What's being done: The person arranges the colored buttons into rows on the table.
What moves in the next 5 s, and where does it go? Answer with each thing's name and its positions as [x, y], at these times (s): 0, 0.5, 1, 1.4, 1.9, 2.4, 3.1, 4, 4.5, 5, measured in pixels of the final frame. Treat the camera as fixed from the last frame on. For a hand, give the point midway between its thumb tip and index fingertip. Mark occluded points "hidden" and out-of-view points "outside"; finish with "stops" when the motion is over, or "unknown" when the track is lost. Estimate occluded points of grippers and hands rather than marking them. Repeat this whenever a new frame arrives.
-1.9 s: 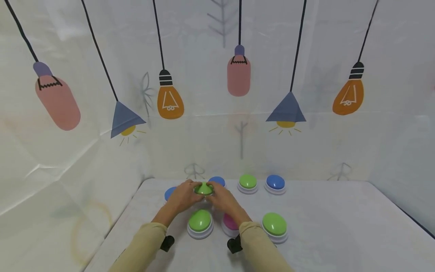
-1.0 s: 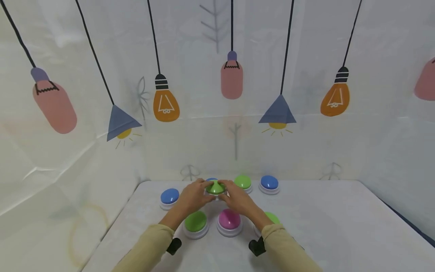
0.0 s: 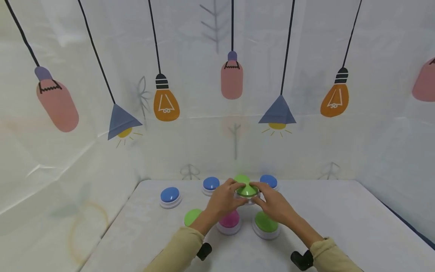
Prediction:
green button with white base: [247, 193] [268, 199] [286, 208] [295, 216] [304, 223] [306, 228] [304, 226] stops
left hand: [248, 196] [268, 203] [287, 212] [297, 219] [305, 226] [307, 230] [302, 229] [290, 223] [273, 215] [246, 205]
right hand: [253, 195] [273, 202] [292, 212] [301, 220] [308, 226] [309, 231] [307, 232] [295, 222] [272, 214] [248, 207]

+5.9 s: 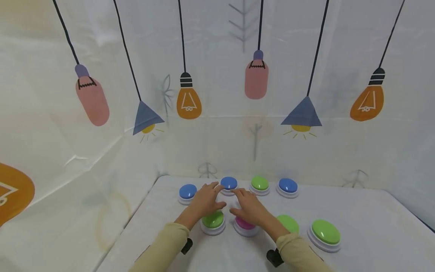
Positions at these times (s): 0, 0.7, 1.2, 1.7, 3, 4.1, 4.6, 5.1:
blue button with white base: [188, 193] [188, 193] [188, 193] [190, 192] [189, 193] [194, 188] [201, 187] [206, 188]
left hand: [225, 198] [201, 192] [193, 194] [188, 196] [187, 195] [192, 191] [199, 190] [205, 192]
right hand: [232, 203] [211, 199] [204, 195] [195, 199] [193, 198] [197, 191] [203, 190] [209, 191]

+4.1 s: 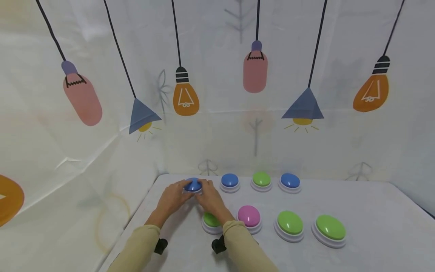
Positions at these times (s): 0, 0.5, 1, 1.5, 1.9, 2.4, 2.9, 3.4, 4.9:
blue button with white base: [193, 187] [200, 185] [206, 187] [210, 192] [212, 204] [210, 228] [209, 241] [207, 249] [208, 249]
left hand: [191, 190] [199, 189] [205, 191] [210, 198] [211, 211] [209, 237] [208, 251] [208, 260] [218, 216]
right hand: [196, 190] [203, 188] [209, 190] [215, 197] [216, 210] [213, 236] [213, 252] [213, 261] [237, 220]

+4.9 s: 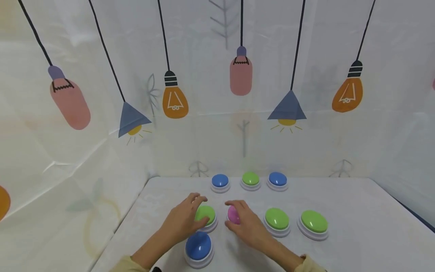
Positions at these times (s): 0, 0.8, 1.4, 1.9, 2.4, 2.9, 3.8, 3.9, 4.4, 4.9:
left hand: [207, 213] [221, 184] [222, 181] [221, 183] [219, 184] [219, 185] [220, 184] [219, 184] [219, 181] [223, 180]
right hand: [226, 217] [229, 187] [228, 182] [225, 183] [224, 185] [225, 185] [225, 184] [225, 183] [225, 180] [229, 178]

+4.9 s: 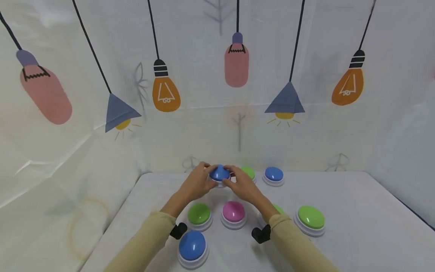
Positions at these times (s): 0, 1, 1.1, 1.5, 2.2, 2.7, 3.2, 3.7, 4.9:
blue button with white base: [220, 175] [226, 213] [228, 217] [234, 232] [236, 245] [235, 250] stops
left hand: [217, 177] [224, 219] [226, 224] [233, 239] [235, 253] [234, 259] [235, 260] [236, 260] [238, 240]
right hand: [224, 176] [232, 216] [233, 221] [239, 235] [242, 250] [240, 256] [242, 260] [243, 259] [250, 240]

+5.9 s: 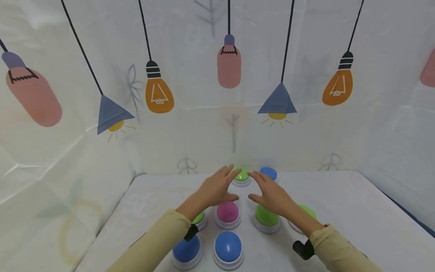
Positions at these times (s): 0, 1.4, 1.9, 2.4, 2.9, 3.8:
left hand: [240, 186] [239, 176] [240, 180] [240, 182] [239, 180] [239, 176]
right hand: [250, 187] [245, 174] stops

